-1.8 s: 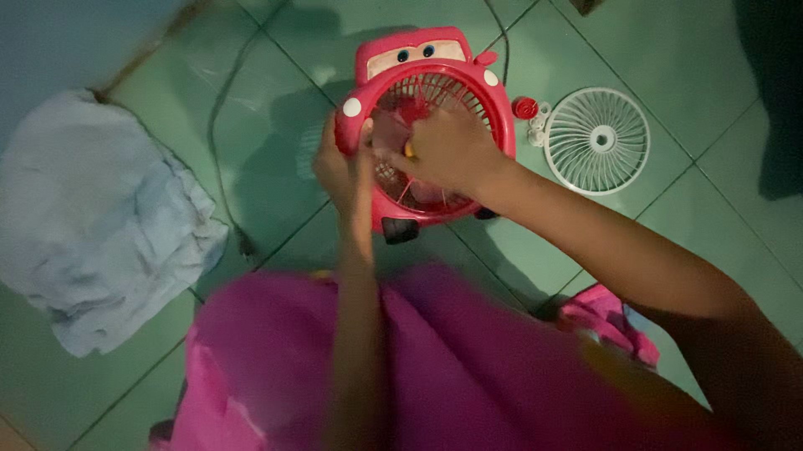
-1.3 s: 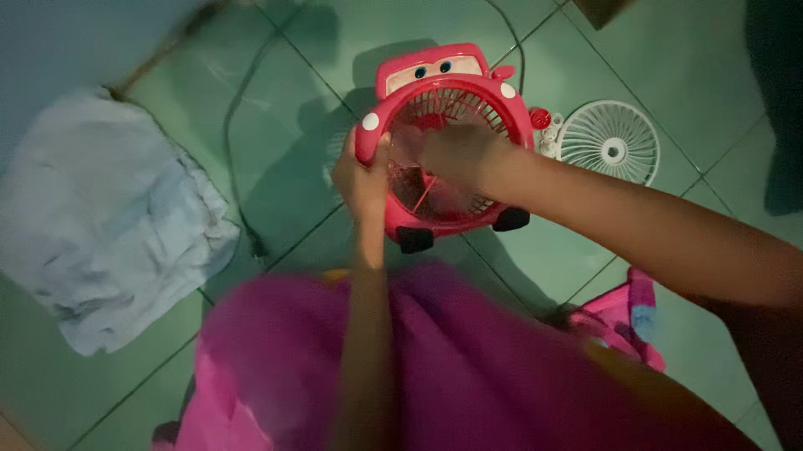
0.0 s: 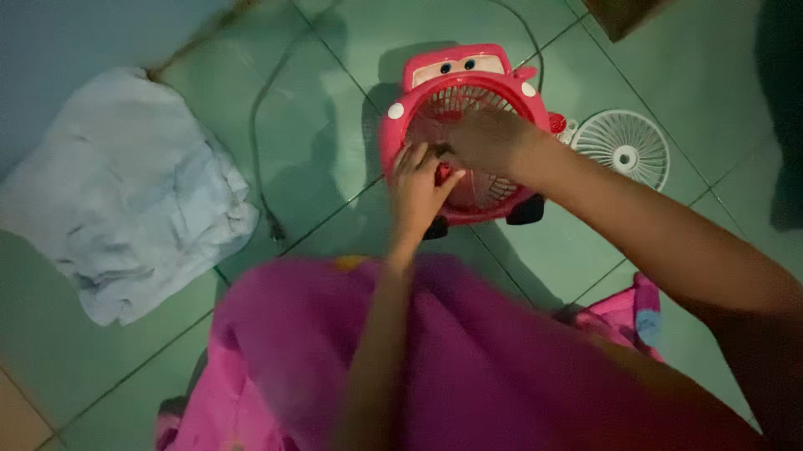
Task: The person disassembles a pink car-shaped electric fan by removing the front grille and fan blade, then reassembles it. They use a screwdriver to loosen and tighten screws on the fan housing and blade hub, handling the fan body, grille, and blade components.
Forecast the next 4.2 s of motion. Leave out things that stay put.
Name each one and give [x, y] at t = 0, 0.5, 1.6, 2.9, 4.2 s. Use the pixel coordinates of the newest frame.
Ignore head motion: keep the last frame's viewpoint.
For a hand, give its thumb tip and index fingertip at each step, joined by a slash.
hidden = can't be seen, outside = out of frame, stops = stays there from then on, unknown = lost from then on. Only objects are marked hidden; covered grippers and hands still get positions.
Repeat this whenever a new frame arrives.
black and yellow screwdriver: [449, 158] [453, 159] [454, 158] [464, 155] [463, 149]
left hand: [462, 173]/[440, 152] [461, 168]/[446, 150] [424, 179]/[382, 148] [424, 186]/[383, 151] [429, 184]/[386, 149]
right hand: [448, 162]/[459, 145] [491, 196]/[412, 149] [435, 162]/[444, 113] [445, 163]/[481, 146] [478, 179]/[432, 158]

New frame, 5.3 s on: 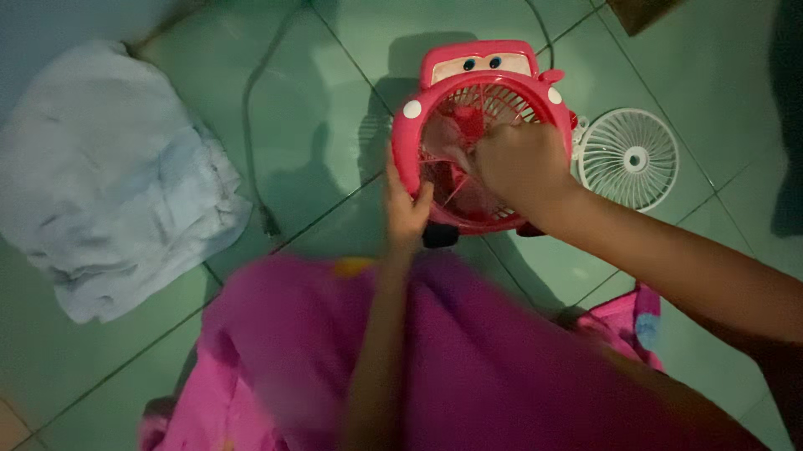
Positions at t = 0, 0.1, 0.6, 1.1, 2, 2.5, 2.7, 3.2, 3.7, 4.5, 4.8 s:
right hand: [462, 162]/[501, 149] [475, 167]/[499, 159] [489, 198]/[451, 171] [477, 172]/[457, 152] [494, 195]/[451, 167] [466, 161]/[511, 151] [474, 164]/[507, 152] [497, 176]/[441, 161] [491, 201]/[446, 173] [498, 183]/[458, 179] [472, 179]/[487, 137]

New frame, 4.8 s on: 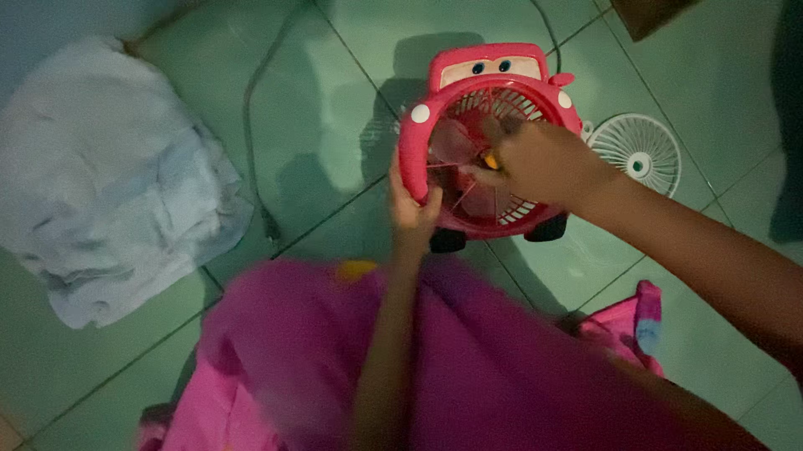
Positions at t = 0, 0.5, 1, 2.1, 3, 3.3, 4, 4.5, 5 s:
pink car-shaped fan: [489, 147] [488, 148] [517, 159] [497, 161] [491, 152] stops
black and yellow screwdriver: [489, 159] [539, 148] [665, 139] [555, 178] [494, 170] [495, 168] [481, 154] [483, 171] [487, 170]
left hand: [438, 185]/[397, 144] [433, 191]/[396, 152] [449, 191]/[422, 149] [432, 192]/[403, 147] [434, 195]/[398, 151] [431, 190]/[398, 148] [433, 190]/[397, 151] [435, 189]/[396, 148] [440, 192]/[403, 150]
right hand: [474, 179]/[489, 137] [552, 158]/[561, 130] [682, 159]/[663, 152] [561, 172]/[573, 166] [475, 177]/[496, 148] [477, 182]/[488, 158] [460, 169]/[494, 163] [497, 186]/[471, 168] [483, 183]/[495, 146]

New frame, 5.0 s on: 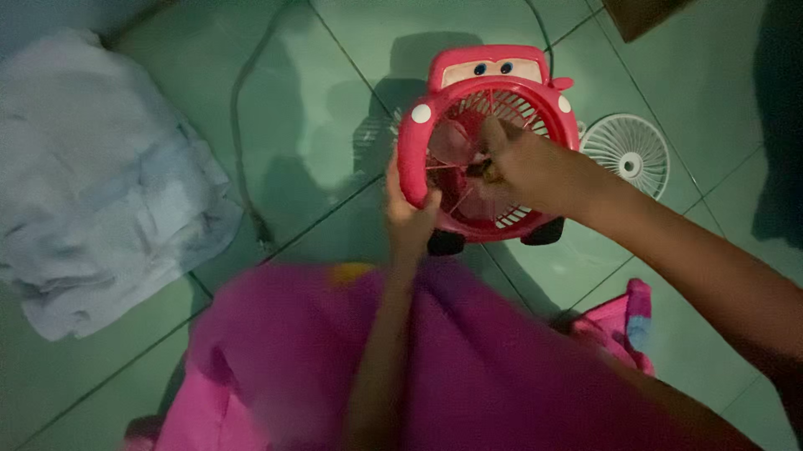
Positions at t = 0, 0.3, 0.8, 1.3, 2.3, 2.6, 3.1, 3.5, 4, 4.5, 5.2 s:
pink car-shaped fan: [488, 149] [488, 147] [487, 146] [486, 147] [482, 148] [480, 144] [483, 149] [477, 148] [465, 97] [497, 133] [492, 158]
black and yellow screwdriver: [483, 169] [484, 166] [480, 162] [477, 168] [472, 166] [465, 164] [494, 151] [524, 137] [701, 147] [709, 105] [626, 131]
left hand: [436, 191]/[398, 149] [434, 189]/[396, 145] [433, 189]/[396, 145] [432, 186]/[395, 145] [425, 179]/[391, 140] [425, 180]/[386, 141] [424, 182]/[390, 139] [423, 186]/[400, 162] [417, 165]/[382, 119] [470, 193]/[490, 180] [480, 216]/[481, 212]
right hand: [479, 182]/[491, 144] [487, 179]/[503, 157] [497, 185]/[455, 173] [477, 164]/[515, 151] [470, 183]/[464, 144] [468, 167]/[466, 144] [490, 191]/[449, 171] [531, 160]/[545, 120] [741, 170]/[714, 174] [740, 133]/[715, 135] [619, 176]/[655, 148]

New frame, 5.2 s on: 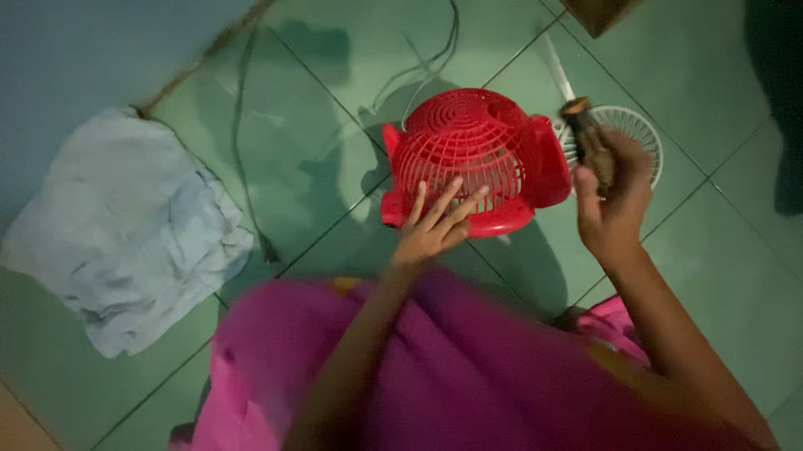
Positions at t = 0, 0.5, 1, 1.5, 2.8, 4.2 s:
pink car-shaped fan: [472, 163] [470, 160] [456, 140] [446, 149] [439, 163] [439, 161]
black and yellow screwdriver: [580, 121] [547, 142] [635, 134] [590, 159] [487, 212] [591, 176]
left hand: [468, 219]/[467, 215] [466, 210]/[461, 211] [419, 166]/[392, 120] [398, 179]/[369, 149] [392, 201]/[363, 185] [387, 203]/[360, 186]
right hand: [579, 165]/[612, 134] [551, 173]/[566, 142] [650, 161]/[647, 152] [615, 179]/[614, 170] [472, 226]/[482, 204] [637, 172]/[617, 179]

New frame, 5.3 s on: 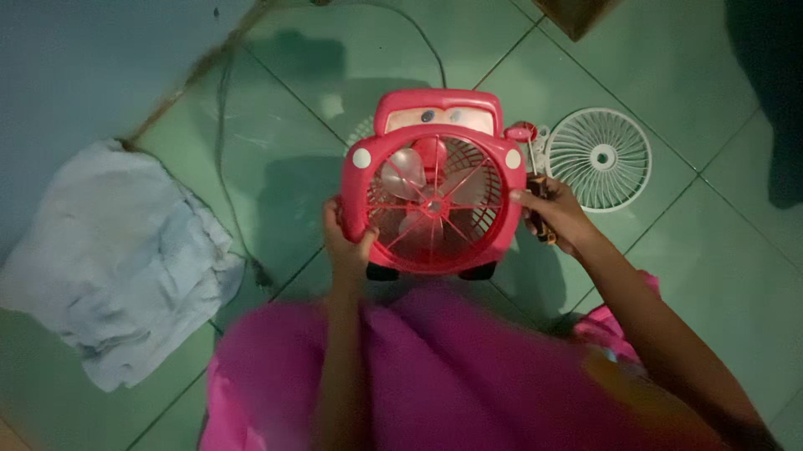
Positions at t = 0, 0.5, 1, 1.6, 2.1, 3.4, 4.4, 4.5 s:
pink car-shaped fan: [433, 188] [443, 153] [435, 64] [433, 92] [424, 139] [423, 156] stops
black and yellow screwdriver: [536, 190] [553, 151] [542, 98] [530, 139] [505, 177] [507, 205] [554, 193] [556, 200]
left hand: [373, 228]/[347, 198] [381, 191]/[349, 160] [364, 95]/[348, 76] [352, 132]/[342, 95] [379, 166]/[319, 149] [413, 217]/[348, 185] [402, 216]/[355, 175] [395, 218]/[355, 182]
right hand: [513, 193]/[519, 195] [514, 174]/[526, 162] [497, 120]/[540, 106] [493, 150]/[514, 116] [494, 184]/[497, 165] [504, 208]/[508, 197] [559, 206]/[567, 185] [559, 210]/[569, 190]

